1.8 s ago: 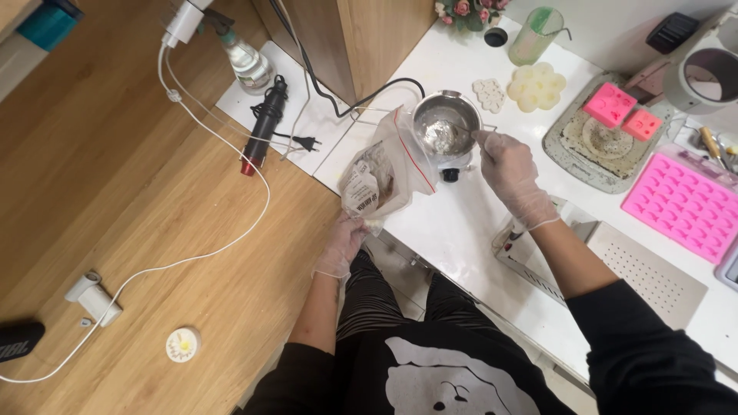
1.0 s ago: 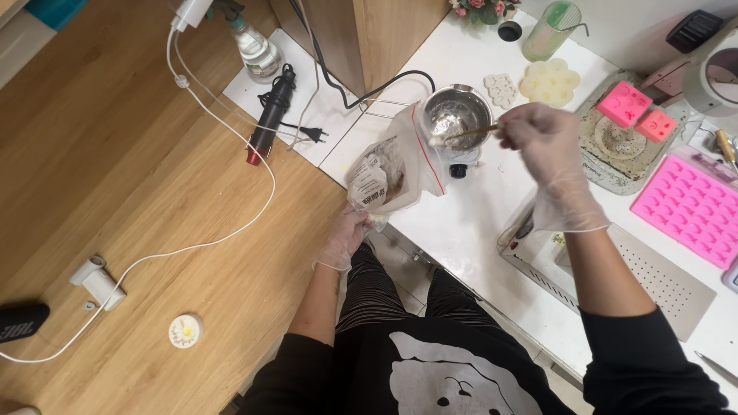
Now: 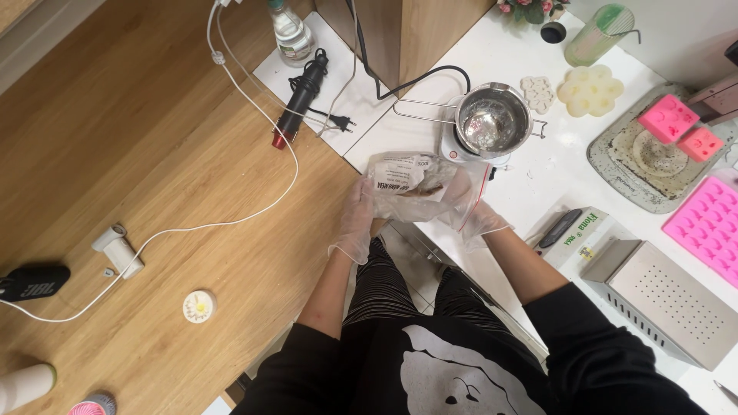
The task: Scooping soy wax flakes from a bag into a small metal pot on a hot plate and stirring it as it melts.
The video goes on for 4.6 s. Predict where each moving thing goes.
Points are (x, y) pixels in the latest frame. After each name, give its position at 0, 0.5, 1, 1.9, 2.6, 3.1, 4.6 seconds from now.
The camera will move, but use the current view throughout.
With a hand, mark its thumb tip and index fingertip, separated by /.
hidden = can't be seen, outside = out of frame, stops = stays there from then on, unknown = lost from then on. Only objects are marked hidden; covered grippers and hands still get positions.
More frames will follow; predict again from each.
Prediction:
clear zip bag of wax flakes: (427, 190) (409, 185) (418, 169) (416, 182) (433, 198) (412, 179) (417, 175)
small gold spoon: (460, 170) (443, 182) (501, 150) (473, 171) (470, 172) (468, 173) (520, 135)
left hand: (368, 181)/(373, 178) (354, 189)/(369, 187) (374, 193)/(390, 187) (373, 196)/(390, 191) (371, 195)/(390, 193) (366, 198)/(375, 184) (374, 204)/(381, 190)
right hand: (425, 191)/(417, 167) (467, 181)/(460, 178) (554, 151)/(540, 149) (520, 169)/(507, 163) (450, 208)/(453, 173) (512, 168)/(502, 168) (545, 146)/(536, 138)

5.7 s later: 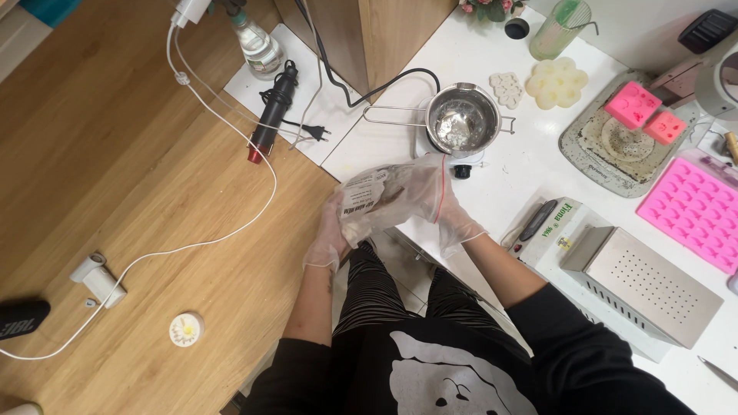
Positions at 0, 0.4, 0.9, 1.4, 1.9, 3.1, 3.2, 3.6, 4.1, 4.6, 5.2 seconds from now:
clear zip bag of wax flakes: (394, 196) (384, 184) (397, 170) (396, 171) (395, 190) (393, 166) (393, 166) (391, 169) (386, 188) (379, 201) (407, 221)
small gold spoon: (431, 164) (414, 175) (491, 119) (507, 116) hidden (472, 145) (487, 136) (488, 121) (487, 134) (486, 156) (486, 156)
left hand: (339, 190)/(358, 191) (340, 196)/(359, 188) (354, 194)/(376, 187) (361, 195)/(371, 182) (351, 185)/(366, 176) (351, 186)/(368, 173) (351, 186)/(368, 173) (352, 189)/(370, 182) (353, 195)/(366, 180) (344, 213)/(363, 197) (352, 218)/(375, 208)
right hand: (400, 200)/(406, 182) (441, 169)/(433, 170) (535, 123)/(525, 119) (536, 133)/(526, 125) (443, 166)/(438, 162) (517, 144)/(507, 141) (529, 138)/(519, 135) (496, 134)/(493, 128) (476, 135)/(470, 125) (406, 209)/(408, 204) (372, 253)/(366, 215)

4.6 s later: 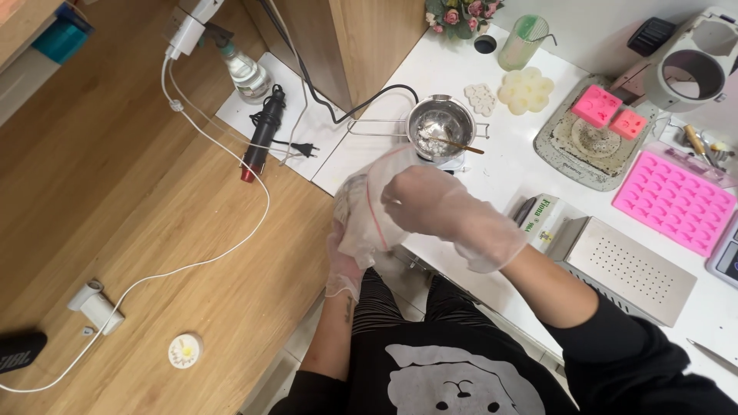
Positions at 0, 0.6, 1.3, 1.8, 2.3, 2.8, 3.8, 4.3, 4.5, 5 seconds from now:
clear zip bag of wax flakes: (369, 207) (396, 223) (332, 209) (348, 207) (364, 210) (404, 228) (373, 204) (382, 192) stops
left hand: (337, 220)/(354, 205) (344, 222)/(366, 213) (296, 235)/(314, 221) (309, 227)/(330, 213) (324, 226)/(337, 207) (337, 214)/(363, 210) (330, 214)/(352, 203) (339, 208)/(365, 202) (341, 209)/(369, 205) (345, 215)/(362, 210)
right hand: (391, 205)/(393, 202) (363, 250)/(356, 215) (449, 119)/(453, 115) (449, 118)/(452, 114) (395, 215)/(382, 212) (381, 256)/(372, 232) (388, 187)/(390, 182) (392, 165)/(391, 163) (387, 163)/(391, 161) (413, 141)/(415, 138)

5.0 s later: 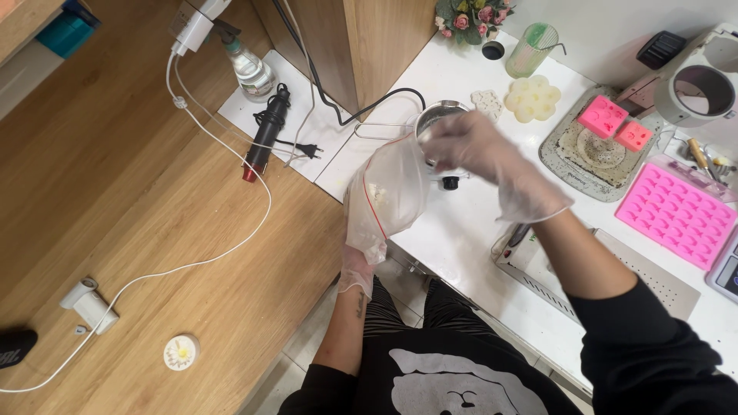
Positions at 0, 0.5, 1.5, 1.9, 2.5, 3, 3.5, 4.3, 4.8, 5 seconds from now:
clear zip bag of wax flakes: (385, 196) (387, 205) (390, 209) (371, 197) (351, 200) (308, 190) (299, 161) (283, 206) stops
left hand: (349, 219)/(367, 214) (351, 221)/(367, 211) (349, 218)/(374, 210) (331, 221)/(351, 209) (317, 230)/(332, 219) (310, 224)/(317, 215) (272, 201)/(281, 190) (290, 255)/(297, 239) (394, 329)/(416, 252) (487, 386)/(464, 275)
right hand: (425, 149)/(426, 145) (442, 139)/(448, 145) (393, 201)/(386, 194) (443, 133)/(443, 127) (450, 129)/(451, 122) (443, 121)/(453, 120) (454, 110)/(450, 120) (475, 162)/(471, 190) (385, 333)/(406, 276) (459, 308)/(458, 237)

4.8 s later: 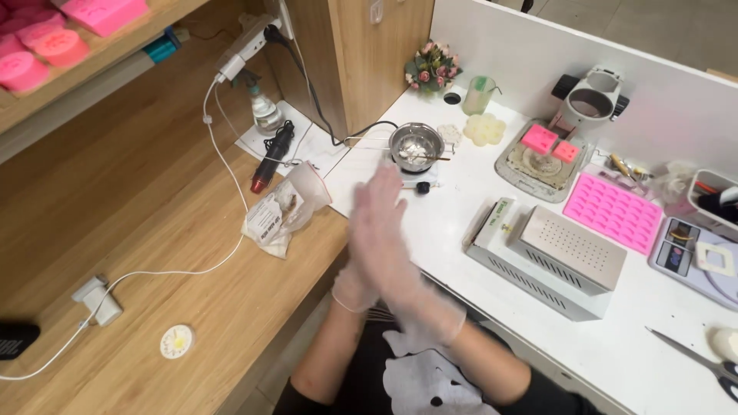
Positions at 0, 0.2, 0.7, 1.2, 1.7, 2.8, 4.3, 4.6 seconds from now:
small gold spoon: (430, 158) (430, 158) (430, 158) (430, 158) (430, 158) (430, 158) (430, 137) (427, 137)
yellow pencil: hidden hidden hidden hidden (449, 164) (481, 138) stops
left hand: (367, 194)/(383, 161) (427, 214)/(416, 173) (430, 240)/(425, 221) (428, 242)/(412, 243) (378, 179)/(360, 162) stops
right hand: (364, 216)/(378, 179) (414, 194)/(414, 163) (406, 208)/(409, 221) (404, 247)/(416, 247) (448, 181)/(449, 174) (445, 161)/(458, 144) (439, 124)/(433, 122) (436, 127)/(430, 127)

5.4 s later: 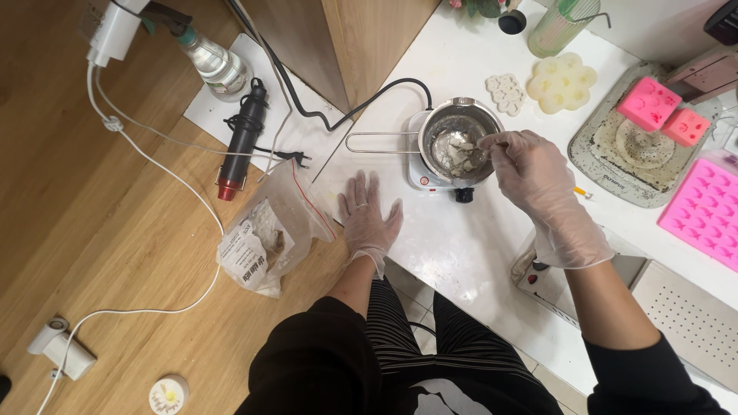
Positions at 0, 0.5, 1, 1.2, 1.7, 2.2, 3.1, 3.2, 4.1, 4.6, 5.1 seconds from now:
right hand: (491, 150)/(483, 147) (480, 153)/(471, 151) (472, 153)/(466, 150) (471, 142)/(467, 140) (499, 145)/(492, 145) (485, 156)/(476, 152) (492, 147)/(492, 153) (489, 149)/(489, 154) (475, 151)/(478, 146) stops

